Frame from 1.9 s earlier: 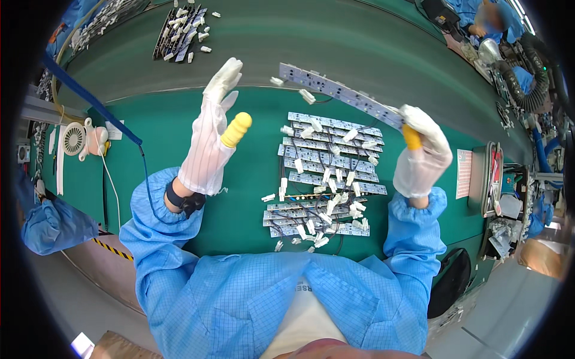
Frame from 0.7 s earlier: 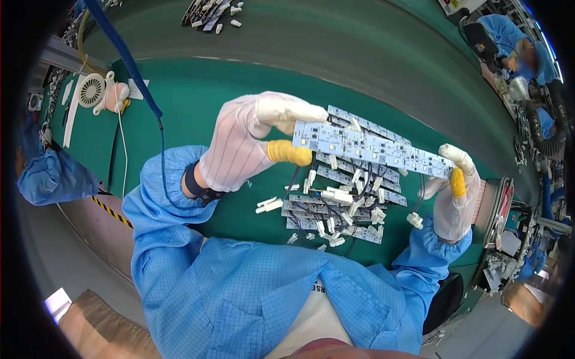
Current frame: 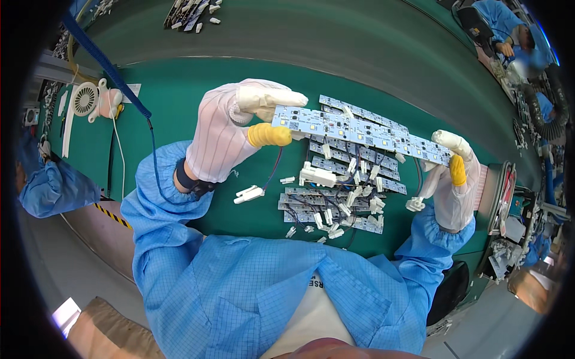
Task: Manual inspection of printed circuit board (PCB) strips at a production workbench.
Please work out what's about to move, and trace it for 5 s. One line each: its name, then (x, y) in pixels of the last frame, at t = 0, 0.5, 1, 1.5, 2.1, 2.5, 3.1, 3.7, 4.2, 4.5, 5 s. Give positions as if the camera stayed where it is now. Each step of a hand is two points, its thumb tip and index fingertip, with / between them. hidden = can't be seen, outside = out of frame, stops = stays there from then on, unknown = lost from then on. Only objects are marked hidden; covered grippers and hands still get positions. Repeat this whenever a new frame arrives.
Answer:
LED circuit board strip with white connectors: (367, 133) (370, 137) (369, 138) (360, 139) (363, 133) (364, 133) (361, 126) (357, 126) (355, 130) (364, 121) (358, 122)
left hand: (298, 140)/(293, 100) (283, 140)/(288, 95) (281, 122)/(283, 89) (267, 111)/(267, 74) (270, 104)/(270, 76) (285, 129)/(292, 89) (282, 109)/(277, 68) (281, 121)/(277, 77) (273, 90)/(278, 63) (278, 98)/(272, 57) (269, 103)/(278, 94)
right hand: (458, 162)/(438, 133) (447, 164)/(438, 134) (445, 168)/(434, 137) (438, 179)/(429, 144) (443, 176)/(431, 139) (440, 154)/(425, 126) (434, 170)/(424, 138) (436, 157)/(424, 128) (440, 190)/(414, 143) (440, 162)/(422, 128) (451, 162)/(421, 127)

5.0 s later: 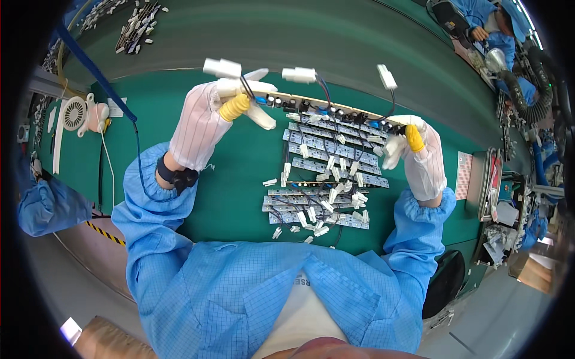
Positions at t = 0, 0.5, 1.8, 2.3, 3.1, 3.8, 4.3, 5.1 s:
LED circuit board strip with white connectors: (325, 109) (337, 113) (188, 86) stops
LED circuit board strip with white connectors: (346, 112) (346, 112) (352, 128) (338, 122) (333, 122) (335, 126) (338, 127) (329, 124)
left hand: (248, 105)/(256, 96) (240, 75)/(258, 78) (247, 99)/(271, 65) (276, 147)/(274, 103) (265, 132)/(269, 92) (250, 111)/(256, 85) (250, 104)/(253, 77) (266, 133)/(266, 95)
right hand: (423, 141)/(394, 117) (422, 142)/(386, 137) (420, 133)/(415, 117) (418, 131)/(399, 111) (421, 137)/(404, 119) (412, 149)/(401, 124) (419, 159)/(396, 130) (414, 139)/(398, 117)

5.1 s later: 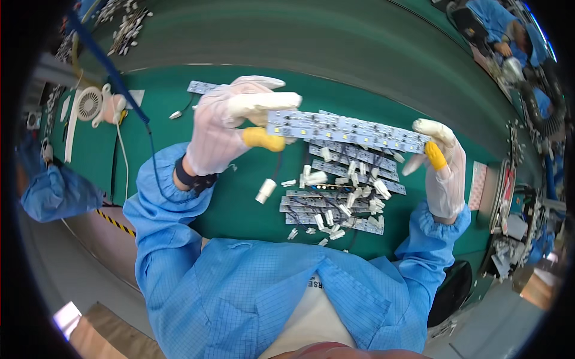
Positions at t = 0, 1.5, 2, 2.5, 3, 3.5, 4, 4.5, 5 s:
LED circuit board strip with white connectors: (352, 131) (349, 115) (349, 123) (350, 119) (251, 83) (235, 82) stops
LED circuit board strip with white connectors: hidden hidden (368, 135) (368, 135) (368, 135) (367, 130) (360, 133) (357, 135) (327, 135)
left hand: (287, 137)/(288, 98) (275, 108)/(277, 70) (261, 102)/(273, 86) (265, 93)/(278, 90) (200, 64)/(210, 61) (290, 112)/(292, 78) (301, 163)/(313, 110) (295, 160)/(300, 106) (297, 159)/(302, 74)
right hand: (433, 149)/(418, 125) (427, 143)/(410, 122) (444, 169)/(409, 136) (439, 141)/(404, 135) (397, 141)/(403, 108) (403, 148)/(400, 129) (433, 139)/(426, 125) (440, 146)/(427, 120) (413, 151)/(402, 131)

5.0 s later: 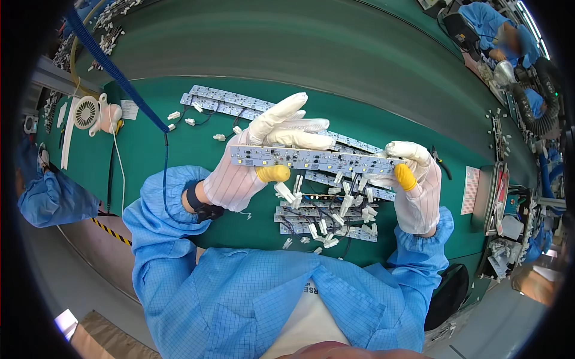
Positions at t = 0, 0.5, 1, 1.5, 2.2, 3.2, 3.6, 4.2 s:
LED circuit board strip with white connectors: (319, 161) (345, 141) (344, 157) (346, 152) (358, 159) (357, 155) (347, 163) (348, 151)
left hand: (292, 180)/(296, 95) (288, 166)/(287, 100) (285, 164)/(285, 132) (280, 160)/(285, 117) (263, 130)/(269, 104) (259, 125)/(263, 94) (281, 161)/(286, 121) (278, 142)/(282, 103)
right hand: (401, 168)/(392, 147) (432, 156)/(418, 136) (436, 163)/(418, 141) (430, 167)/(420, 142) (427, 181)/(416, 152) (428, 182)/(414, 152) (430, 170)/(415, 144) (425, 174)/(413, 147)

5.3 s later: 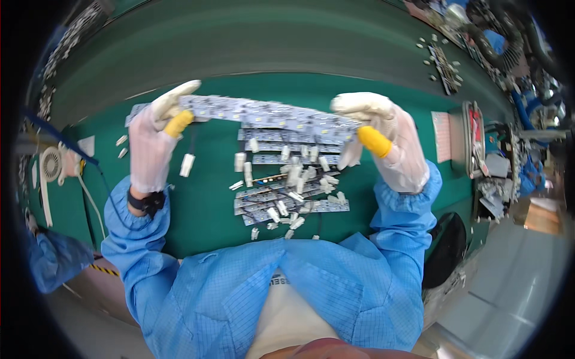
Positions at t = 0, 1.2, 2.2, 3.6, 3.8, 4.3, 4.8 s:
LED circuit board strip with white connectors: (271, 115) (266, 106) (264, 102) (175, 95) stops
LED circuit board strip with white connectors: hidden (286, 119) (286, 119) (281, 121) (283, 117) (274, 117) (276, 118)
left hand: (190, 113)/(191, 84) (185, 135)/(199, 110) (170, 106)/(203, 84) (228, 162)/(221, 111) (224, 157)/(218, 109) (205, 135)/(205, 103) (189, 126)/(194, 95)
right hand: (374, 138)/(340, 101) (378, 115)/(343, 81) (364, 117)/(336, 93) (372, 104)/(354, 90) (379, 107)/(355, 88) (382, 117)/(353, 94) (365, 126)/(349, 100)

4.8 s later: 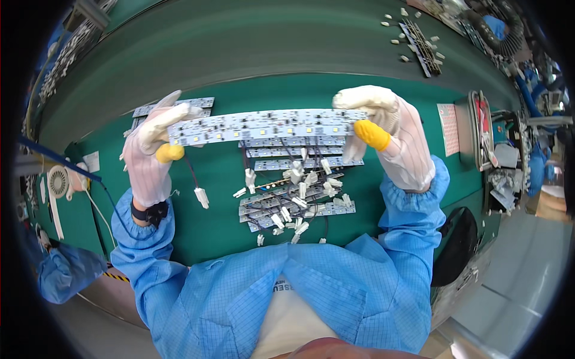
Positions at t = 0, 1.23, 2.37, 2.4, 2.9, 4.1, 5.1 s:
LED circuit board strip with white connectors: (268, 124) (270, 125) (259, 118) (261, 121) (257, 116) (262, 113) (179, 105)
left hand: (184, 138)/(187, 107) (208, 164)/(200, 117) (186, 123)/(188, 94) (185, 121)/(187, 93) (182, 149)/(190, 104) (177, 121)/(196, 109) (159, 121)/(172, 100)
right hand: (359, 125)/(342, 98) (368, 110)/(352, 89) (372, 140)/(337, 102) (376, 147)/(335, 105) (360, 107)/(337, 88) (368, 112)/(338, 101) (332, 123)/(318, 101)

